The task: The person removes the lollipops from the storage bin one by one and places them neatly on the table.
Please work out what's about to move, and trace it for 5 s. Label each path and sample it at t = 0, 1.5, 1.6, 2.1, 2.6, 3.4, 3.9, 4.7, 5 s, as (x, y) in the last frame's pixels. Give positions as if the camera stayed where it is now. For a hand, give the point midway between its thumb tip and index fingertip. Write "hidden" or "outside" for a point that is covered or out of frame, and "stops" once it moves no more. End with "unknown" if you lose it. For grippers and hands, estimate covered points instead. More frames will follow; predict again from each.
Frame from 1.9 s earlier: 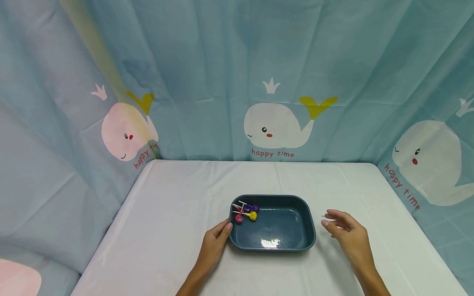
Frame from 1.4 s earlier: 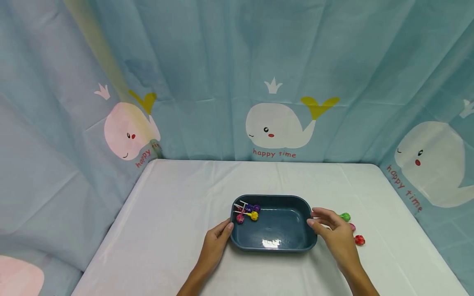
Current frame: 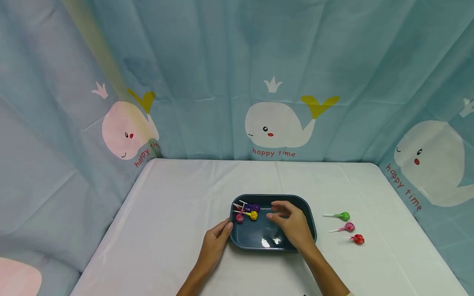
yellow lollipop: (253, 215) (252, 215) (252, 215) (253, 220) (258, 217) (276, 214) (289, 216) (316, 225) (323, 228)
right hand: (265, 211) (247, 215) (247, 216) (248, 222) (252, 219) (268, 216) (283, 216) (307, 224) (315, 227)

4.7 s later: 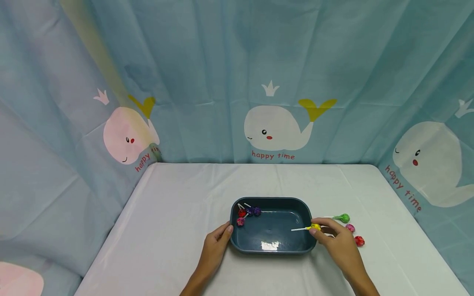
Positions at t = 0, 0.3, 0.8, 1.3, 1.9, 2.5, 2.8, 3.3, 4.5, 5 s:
yellow lollipop: (315, 227) (322, 230) (334, 233) (345, 238) (357, 246) (363, 252) stops
right hand: (307, 226) (315, 229) (328, 232) (341, 237) (354, 246) (363, 256) (363, 256) (363, 245) (315, 221) (298, 216)

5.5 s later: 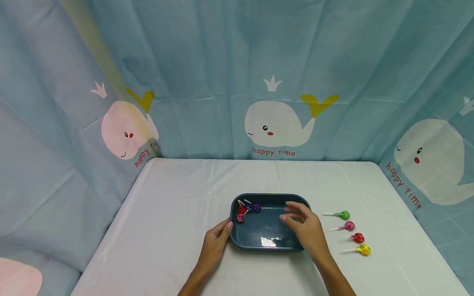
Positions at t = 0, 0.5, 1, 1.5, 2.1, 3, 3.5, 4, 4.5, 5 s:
purple lollipop: (256, 207) (256, 207) (256, 207) (256, 207) (256, 208) (257, 212) (263, 213) (276, 214) (294, 213) (316, 211)
right hand: (279, 209) (268, 208) (259, 207) (253, 208) (250, 211) (251, 218) (258, 214) (273, 214) (290, 211) (312, 208)

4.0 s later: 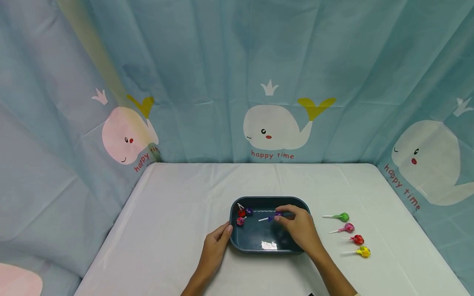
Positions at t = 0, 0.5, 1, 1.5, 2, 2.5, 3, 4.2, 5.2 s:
purple lollipop: (276, 216) (293, 215) (315, 213) (335, 213) (350, 214) (363, 217) (371, 218) (369, 214) (367, 215)
right hand: (272, 216) (289, 214) (311, 210) (332, 211) (349, 214) (363, 217) (372, 218) (374, 214) (359, 206)

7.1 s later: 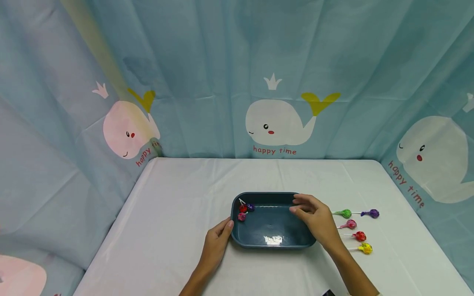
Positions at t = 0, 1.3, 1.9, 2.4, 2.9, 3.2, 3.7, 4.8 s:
purple lollipop: (250, 207) (250, 207) (250, 207) (250, 207) (250, 210) (251, 213) (251, 214) (270, 212)
right hand: (289, 203) (259, 204) (251, 207) (244, 209) (244, 213) (246, 215) (245, 216) (263, 214)

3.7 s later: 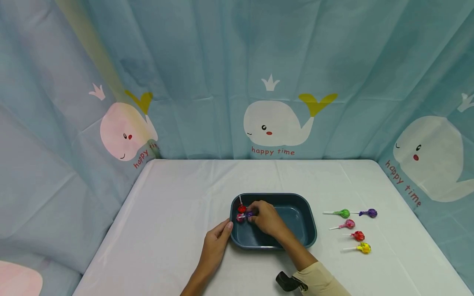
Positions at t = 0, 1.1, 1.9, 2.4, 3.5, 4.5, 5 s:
purple lollipop: (250, 215) (269, 213) (291, 210) (307, 210) (344, 214) (377, 221) (380, 222)
right hand: (244, 217) (262, 215) (286, 209) (302, 208) (341, 213) (377, 219) (381, 221)

